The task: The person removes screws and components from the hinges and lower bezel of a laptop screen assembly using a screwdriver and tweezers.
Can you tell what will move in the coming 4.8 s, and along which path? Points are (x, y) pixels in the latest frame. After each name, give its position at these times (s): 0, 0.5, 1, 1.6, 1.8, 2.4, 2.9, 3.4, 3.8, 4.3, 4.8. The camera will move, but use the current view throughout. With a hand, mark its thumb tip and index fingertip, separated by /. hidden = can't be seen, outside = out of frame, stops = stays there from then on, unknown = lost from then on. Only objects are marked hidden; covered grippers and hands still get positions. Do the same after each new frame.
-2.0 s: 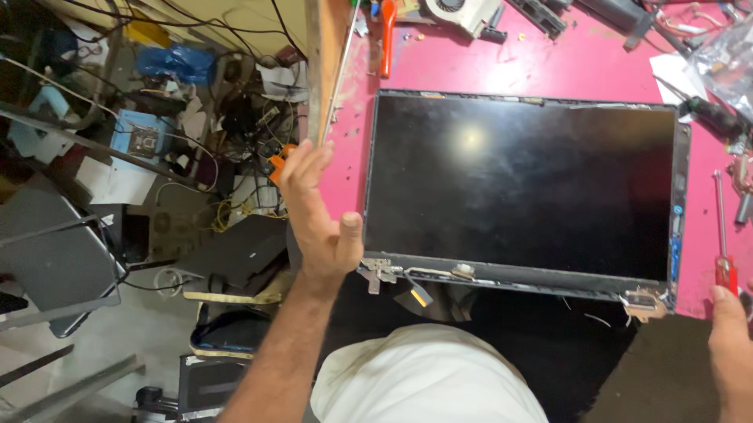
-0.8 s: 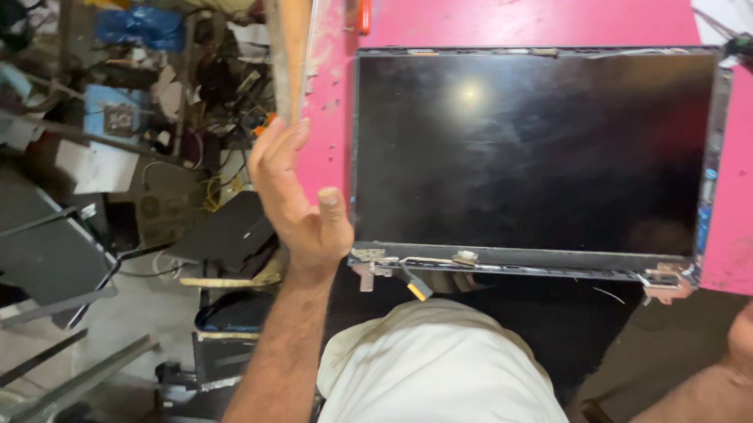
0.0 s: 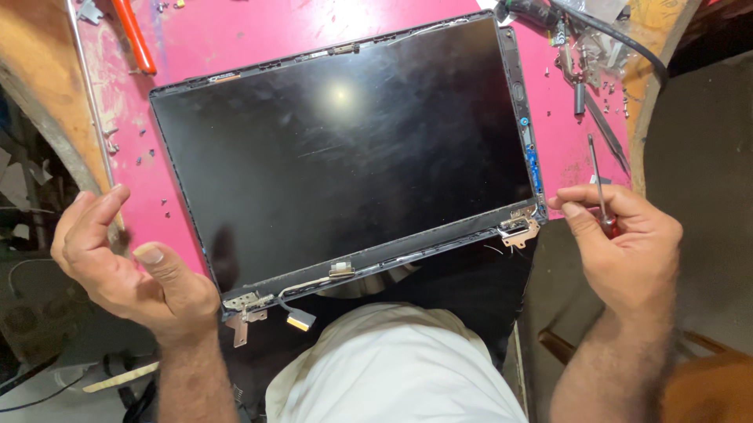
small red-handled screwdriver: (601, 197) (601, 207) outside (671, 233) (709, 257) (604, 205) (595, 206) (595, 213) (574, 217) (557, 226) (542, 234)
left hand: (149, 243)/(117, 198) (150, 241)/(121, 202) (150, 241)/(120, 201) (123, 269)/(122, 224) (121, 268)/(120, 222) (115, 267)/(117, 220) (123, 261)/(121, 216) (122, 262)/(122, 217) (114, 256)/(118, 209) (124, 243)/(88, 210) (119, 239)/(88, 208)
right hand: (567, 202)/(566, 189) (566, 208)/(566, 195) (712, 239)/(737, 215) (674, 237)/(701, 231) (706, 264)/(737, 255) (626, 214)/(650, 220) (621, 217)/(639, 222) (585, 251)/(612, 218) (581, 246)/(571, 195) (588, 257)/(553, 217) (572, 264)/(562, 223)

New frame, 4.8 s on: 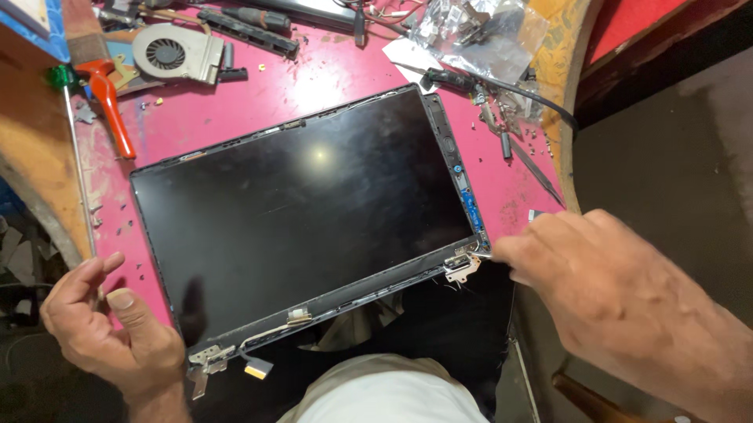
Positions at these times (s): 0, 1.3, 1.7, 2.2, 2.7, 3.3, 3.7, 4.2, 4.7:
small red-handled screwdriver: (487, 256) (506, 252) (531, 250) (531, 198) (515, 183) stops
left hand: (122, 293)/(98, 270) (118, 305)/(99, 277) (114, 305)/(94, 278) (118, 301)/(97, 277) (120, 307)/(98, 281) (113, 313)/(84, 278) (115, 308)/(88, 276) (118, 304)/(92, 274) (118, 302)/(91, 272)
right hand: (522, 282)/(506, 245) (519, 279)/(521, 241) (552, 263)/(566, 238) (550, 213)/(565, 222) (518, 202)/(531, 201) (468, 257)/(466, 253) (464, 258)/(465, 256) (483, 250)/(471, 249) (498, 243)/(491, 238)

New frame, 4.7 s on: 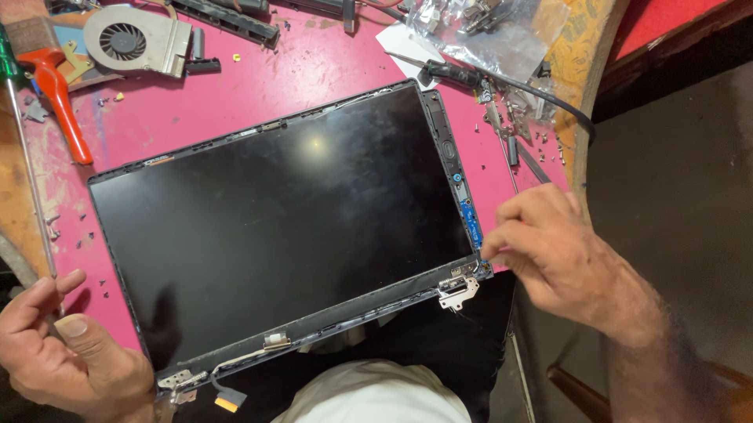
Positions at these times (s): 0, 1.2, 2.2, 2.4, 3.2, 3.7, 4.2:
metal hinge with narrow tab: (181, 385) (181, 385) (181, 385) (181, 385) (181, 385) (181, 385) (195, 394)
left hand: (79, 329)/(51, 291) (79, 326)/(51, 298) (85, 318)/(54, 293) (78, 319)/(52, 305) outside outside/(112, 414) (195, 420)/(162, 416)
right hand: (496, 260)/(489, 254) (480, 271)/(466, 269) (594, 235)/(597, 239) (538, 264)/(547, 273) (502, 264)/(502, 256) (514, 242)/(522, 222) unknown

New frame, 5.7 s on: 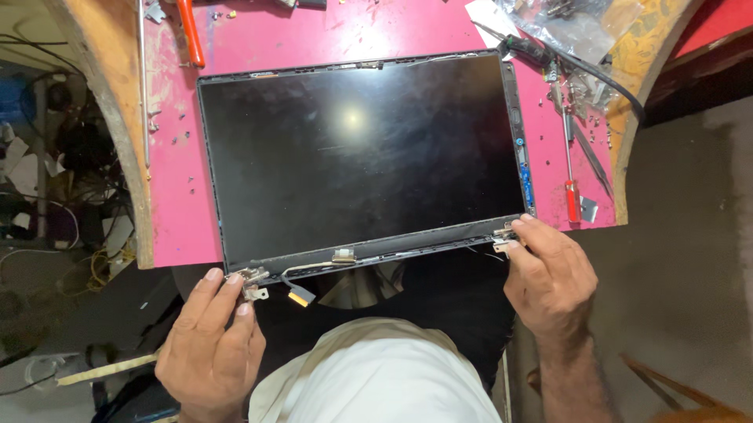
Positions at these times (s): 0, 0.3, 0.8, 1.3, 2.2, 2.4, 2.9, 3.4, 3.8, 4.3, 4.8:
metal hinge with narrow tab: (251, 283) (252, 280) (253, 278) (252, 277) (244, 294) (269, 335) hidden hidden hidden hidden hidden
metal hinge with wide bracket: (506, 239) (505, 237) (509, 237) (507, 235) (517, 233) (518, 235) (518, 246) (515, 249) (515, 252) (514, 247) (514, 235)
left hand: (243, 290)/(244, 310) (244, 286)/(245, 303) (246, 283)/(245, 301) (243, 284)/(243, 301) (243, 315)/(234, 321) (262, 350)/(260, 327) (476, 289)/(488, 259) (490, 269)/(483, 267) (490, 268)/(486, 265) (514, 272)/(492, 259) (502, 263)/(489, 264)
right hand: (513, 235)/(512, 241) (519, 235)/(515, 243) (524, 232)/(522, 242) (515, 234)/(513, 240) (524, 238)/(538, 237) (533, 240)/(543, 229) (529, 241)/(533, 240) (533, 245)/(532, 242) (532, 247)/(533, 250) (524, 245)/(527, 243) (535, 248)/(517, 231)

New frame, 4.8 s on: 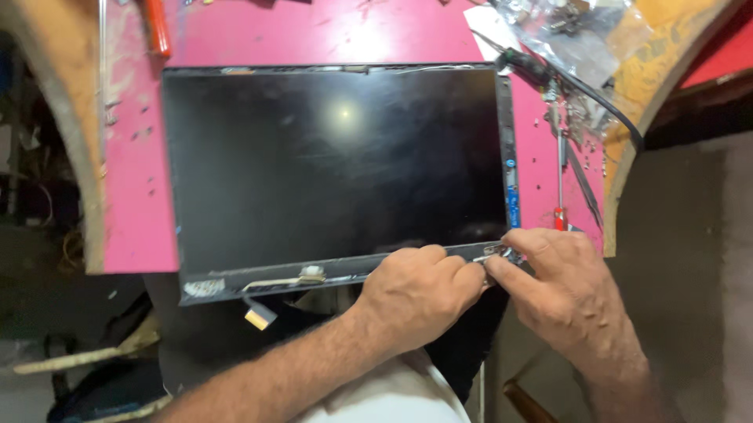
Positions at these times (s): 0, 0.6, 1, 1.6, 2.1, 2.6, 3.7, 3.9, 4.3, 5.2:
metal hinge with wide bracket: (491, 258) (464, 270) (468, 275) (472, 283) (483, 272) (488, 267) stops
left hand: (475, 288)/(462, 288) (465, 281)/(461, 280) (468, 275)/(466, 272) (476, 288)/(456, 281) (472, 286)/(450, 279) (473, 283)/(455, 276) (471, 284)/(455, 280) (469, 283)/(453, 282) (465, 285)/(451, 284) (464, 284)/(449, 286)
right hand: (511, 273)/(494, 256) (518, 285)/(494, 260) (509, 280)/(501, 265) (499, 273)/(492, 255) (489, 278)/(502, 247) (490, 279)/(503, 254) (506, 251)/(493, 235) (498, 247)/(494, 237) (503, 243)/(496, 237) (503, 243)/(496, 238)

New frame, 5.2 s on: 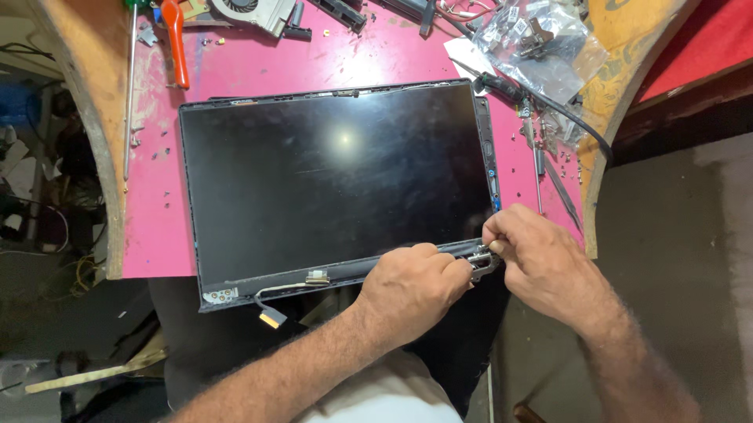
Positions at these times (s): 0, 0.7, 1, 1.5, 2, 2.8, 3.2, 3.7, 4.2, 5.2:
metal hinge with narrow tab: hidden hidden hidden (366, 359) (323, 19) (321, 27) stops
metal hinge with wide bracket: (482, 261) (495, 260) (562, 310) (506, 344) (431, 7) (393, 35) stops
laptop screen assembly: (339, 189) (335, 192) (342, 194) (347, 192) (347, 192) (347, 192) (347, 192) (347, 192) (347, 192) (311, 197)
left hand: (465, 282)/(450, 284) (468, 292)/(450, 287) (473, 296)/(454, 291) (397, 380)/(396, 356) (326, 13)/(320, 1) (170, 198)/(160, 180) (185, 290)/(176, 277) (225, 297)/(189, 267) (224, 304)/(183, 270) (246, 311)/(238, 292)
right hand: (500, 243)/(493, 238) (505, 249)/(496, 235) (576, 283)/(555, 279) (517, 320)/(510, 309) outside (613, 188)/(618, 182) (560, 279)/(566, 274) (518, 263)/(526, 249) (507, 251)/(519, 235) (497, 250)/(509, 241)

